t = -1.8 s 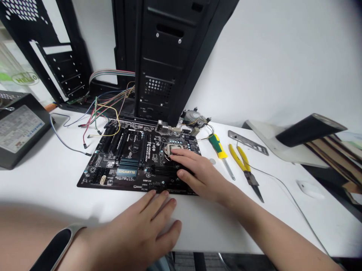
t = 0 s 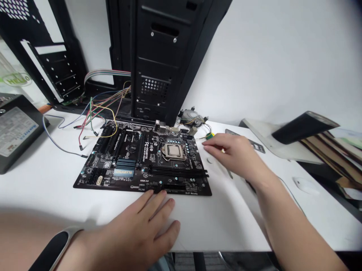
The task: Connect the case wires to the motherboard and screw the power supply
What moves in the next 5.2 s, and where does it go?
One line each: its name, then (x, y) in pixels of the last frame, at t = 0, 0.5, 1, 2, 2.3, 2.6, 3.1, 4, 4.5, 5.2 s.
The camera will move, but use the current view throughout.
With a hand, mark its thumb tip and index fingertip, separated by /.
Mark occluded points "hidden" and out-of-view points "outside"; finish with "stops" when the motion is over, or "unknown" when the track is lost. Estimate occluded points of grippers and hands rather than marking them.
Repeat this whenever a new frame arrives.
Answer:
silver coin cell battery: (209, 160) (210, 159) (190, 154) (119, 138) (121, 140) (126, 138) (129, 139) (125, 143) (126, 141) (128, 148)
left hand: (163, 249)/(177, 224) (166, 245)/(177, 222) (163, 248)/(177, 223) (168, 235)/(177, 220) (169, 237)/(177, 221) (170, 236)/(177, 222) (169, 233)/(177, 221) (167, 236)/(176, 221) (168, 234)/(176, 221) (167, 237)/(176, 221)
right hand: (204, 147)/(200, 150) (210, 161)/(214, 164) (203, 149)/(204, 148) (126, 143)/(126, 134) (128, 142)/(124, 137) (133, 142)/(126, 135) (132, 142)/(129, 138) (133, 142)/(123, 145) (133, 141)/(125, 141) (132, 150)/(131, 154)

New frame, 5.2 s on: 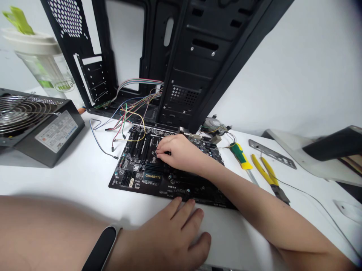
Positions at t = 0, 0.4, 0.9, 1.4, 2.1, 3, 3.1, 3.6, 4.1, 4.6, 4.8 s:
left hand: (199, 249)/(207, 233) (188, 206)/(180, 201) (152, 149)/(149, 154) (153, 152)/(149, 154) (155, 155)/(152, 155) (156, 154)/(158, 153) (158, 154)/(158, 153) (158, 154)/(158, 156) (157, 153)/(156, 155) (170, 160)/(169, 164) (201, 229)/(194, 235)
right hand: (157, 155)/(155, 158) (158, 154)/(157, 159) (157, 154)/(154, 156) (157, 155)/(155, 157) (158, 156)/(156, 159) (171, 151)/(157, 155) (171, 151)/(157, 155) (170, 153)/(157, 159) (169, 152)/(157, 159) (226, 120)/(210, 121) (252, 117)/(235, 118)

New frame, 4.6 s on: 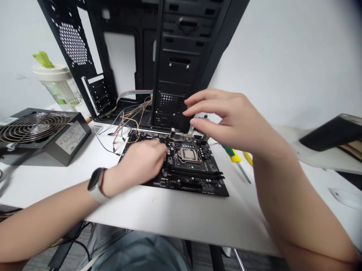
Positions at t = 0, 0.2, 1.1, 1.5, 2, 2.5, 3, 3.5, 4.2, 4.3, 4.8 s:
long green wire: hidden hidden (285, 176) (285, 176) (273, 167) (297, 200) (245, 205) (250, 222) (260, 223) (256, 221) (224, 228)
left hand: (161, 155)/(161, 159) (185, 208)/(179, 213) (176, 230)/(182, 230) (179, 230)/(183, 231) (179, 231)/(183, 229) (179, 189)/(181, 195) (172, 176)/(168, 182) (174, 183)/(168, 190) (171, 188)/(166, 194) (177, 210)/(168, 213) (177, 231)/(185, 218)
right hand: (192, 119)/(183, 120) (204, 115)/(194, 116) (255, 137)/(252, 138) (270, 143)/(266, 140) (255, 134)/(253, 135) (197, 149)/(197, 143) (170, 166)/(173, 162) (173, 178)/(173, 180) (177, 176)/(179, 183) (178, 172)/(181, 180) (166, 176)/(167, 182)

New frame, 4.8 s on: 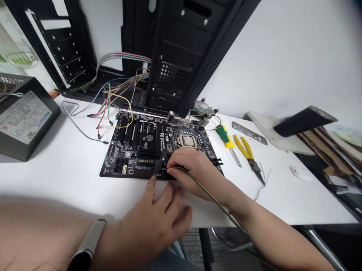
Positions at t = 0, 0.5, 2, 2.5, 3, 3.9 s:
long green wire: (226, 213) (218, 217) (241, 205) (232, 207) (227, 208) (233, 222)
right hand: (169, 167)/(170, 174) (166, 170)/(167, 175) (198, 196)/(198, 200) unknown

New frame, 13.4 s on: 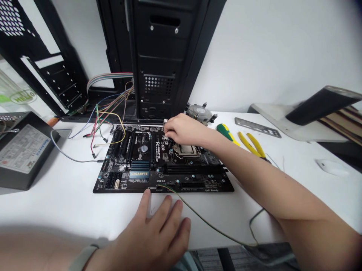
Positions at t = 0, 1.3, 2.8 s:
CPU fan cable with white connector: (166, 138) (173, 128) (173, 128)
left hand: (178, 235)/(184, 221) (179, 222)/(173, 208) (163, 196)/(169, 165)
right hand: (167, 133)/(167, 139) (183, 135)/(188, 144) (210, 151)/(225, 163)

